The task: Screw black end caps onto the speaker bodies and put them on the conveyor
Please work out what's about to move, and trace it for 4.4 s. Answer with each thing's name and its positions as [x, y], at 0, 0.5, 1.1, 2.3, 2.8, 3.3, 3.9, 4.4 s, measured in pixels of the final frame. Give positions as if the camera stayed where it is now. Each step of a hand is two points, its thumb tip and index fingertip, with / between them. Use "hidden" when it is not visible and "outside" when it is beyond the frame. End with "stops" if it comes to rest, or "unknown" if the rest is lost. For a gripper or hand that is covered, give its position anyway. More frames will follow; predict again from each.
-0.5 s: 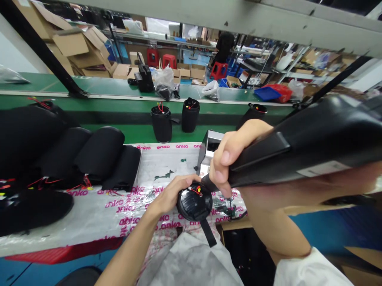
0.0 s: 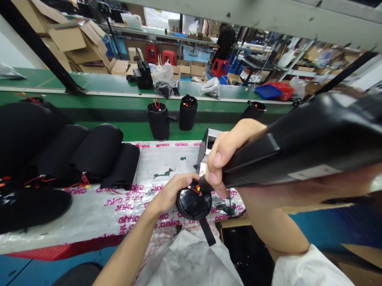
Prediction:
black electric screwdriver: [289, 149] [294, 147] [299, 144] [280, 157] hidden hidden hidden hidden
black cylindrical speaker: [194, 200] [190, 200] [193, 201] [200, 198] [198, 196] [198, 197] [199, 207] [202, 201]
left hand: [195, 176]/[196, 196] [194, 177]/[192, 201] [183, 193]/[190, 178] [185, 195]/[189, 180] [186, 196]/[190, 179] [187, 197]/[189, 180] [230, 197]/[228, 200] [218, 199]/[208, 162]

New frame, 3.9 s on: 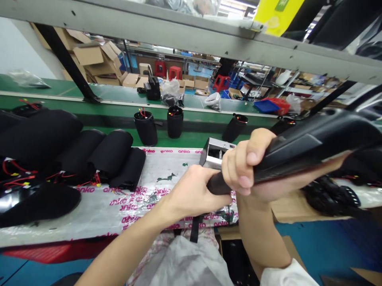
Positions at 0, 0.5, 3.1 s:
black electric screwdriver: [289, 153] [321, 157] [260, 199]
left hand: [227, 197]/[225, 200] [217, 199]/[209, 166] [214, 216]/[194, 182]

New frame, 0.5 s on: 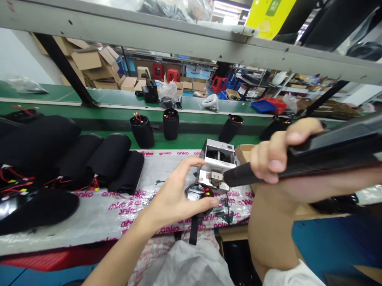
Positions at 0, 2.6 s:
black electric screwdriver: [307, 157] [253, 200]
left hand: [214, 200]/[206, 168] [213, 217]/[192, 184]

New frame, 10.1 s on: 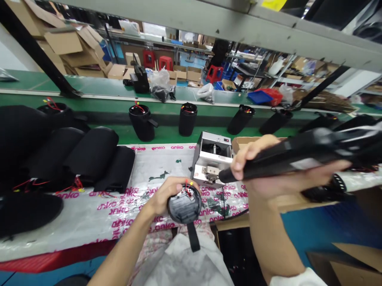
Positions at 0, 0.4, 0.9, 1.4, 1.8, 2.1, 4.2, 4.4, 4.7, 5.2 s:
black electric screwdriver: [281, 159] [240, 162] [265, 189] [237, 168] [244, 163] [224, 155] hidden hidden hidden [250, 158]
black cylindrical speaker: [184, 203] [185, 205] [195, 200] [195, 200] [193, 202] [195, 201] [187, 194] [187, 194] [187, 194] [185, 199]
left hand: [186, 185]/[199, 193] [171, 202]/[174, 183] [183, 194]/[187, 182] [181, 195]/[184, 188] [180, 194]/[184, 187] [181, 198]/[184, 187] [195, 209]/[174, 176] [195, 209]/[174, 176] [194, 209]/[174, 175] [179, 217]/[180, 187]
right hand: [359, 159]/[248, 160] [269, 162]/[219, 164] unknown

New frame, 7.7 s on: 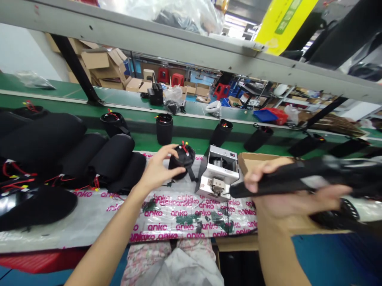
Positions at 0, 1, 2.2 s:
black electric screwdriver: [286, 179] [285, 198] [270, 164]
black cylindrical speaker: [182, 160] [181, 134] [181, 134]
black cylindrical speaker: [164, 129] [155, 127] [200, 206]
left hand: [183, 167]/[177, 159] [167, 130]/[150, 120] [199, 211]/[200, 188]
right hand: [358, 197]/[269, 174] [348, 211]/[259, 189] [302, 154]/[224, 167]

